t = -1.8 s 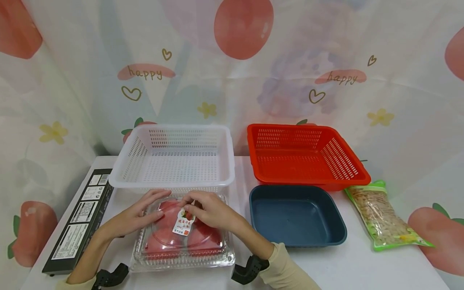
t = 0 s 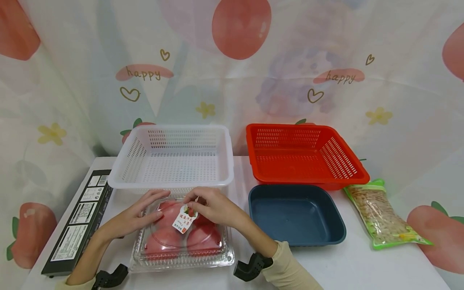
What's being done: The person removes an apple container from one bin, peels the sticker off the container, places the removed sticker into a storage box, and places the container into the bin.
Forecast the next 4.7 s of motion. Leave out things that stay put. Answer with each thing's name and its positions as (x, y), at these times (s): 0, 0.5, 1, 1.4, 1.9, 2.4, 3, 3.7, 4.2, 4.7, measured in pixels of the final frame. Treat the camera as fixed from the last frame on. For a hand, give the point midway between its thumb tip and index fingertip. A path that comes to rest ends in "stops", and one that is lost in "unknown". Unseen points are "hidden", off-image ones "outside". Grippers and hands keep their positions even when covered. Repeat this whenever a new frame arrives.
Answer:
white fruit label sticker: (185, 219) (189, 209) (193, 198) (193, 195) (195, 189) (199, 188) (214, 199) (255, 199) (266, 202) (269, 208)
right hand: (195, 206) (199, 201) (203, 199) (206, 197) (209, 191) (210, 190) (227, 199) (266, 200) (279, 204) (279, 208)

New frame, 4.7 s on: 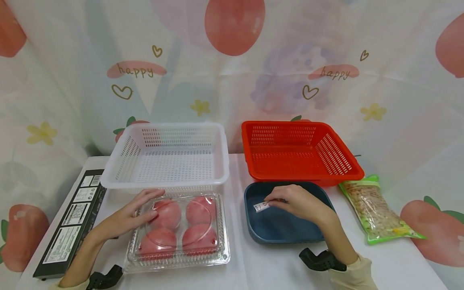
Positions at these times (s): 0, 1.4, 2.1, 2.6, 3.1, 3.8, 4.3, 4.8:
white fruit label sticker: (265, 205) (267, 210) (267, 211) stops
right hand: (275, 205) (274, 211) (273, 212) (275, 213) (276, 215) (277, 212) (277, 211) (281, 211)

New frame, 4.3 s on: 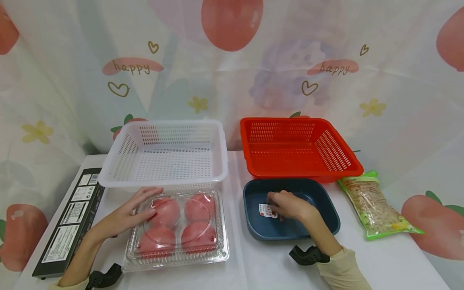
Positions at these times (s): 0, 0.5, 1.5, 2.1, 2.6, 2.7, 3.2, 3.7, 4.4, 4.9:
right hand: (276, 208) (280, 209) (282, 212) (288, 213) (276, 199) (270, 192) (237, 202) (222, 220) stops

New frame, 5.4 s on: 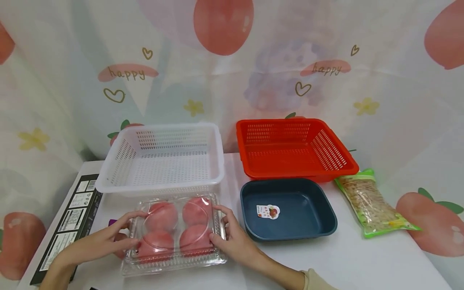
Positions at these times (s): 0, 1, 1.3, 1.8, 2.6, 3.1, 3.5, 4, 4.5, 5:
clear plastic container of apples: (176, 231) (180, 231) (186, 226) (193, 219) (189, 222) (183, 216) (180, 209) (178, 188) (175, 168) (171, 154)
left hand: (151, 224) (157, 211) (156, 208) (158, 202) (153, 204) (145, 199) (142, 189) (140, 174) (141, 163) (141, 147)
right hand: (220, 219) (226, 212) (234, 204) (241, 197) (241, 196) (236, 194) (233, 187) (228, 169) (223, 153) (217, 142)

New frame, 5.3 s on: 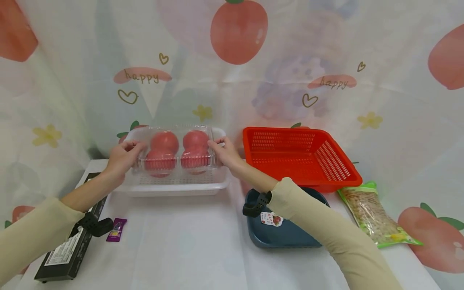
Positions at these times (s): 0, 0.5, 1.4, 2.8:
left hand: (154, 144) (157, 146) (154, 154) (156, 154)
right hand: (220, 144) (215, 150) (212, 157) (211, 161)

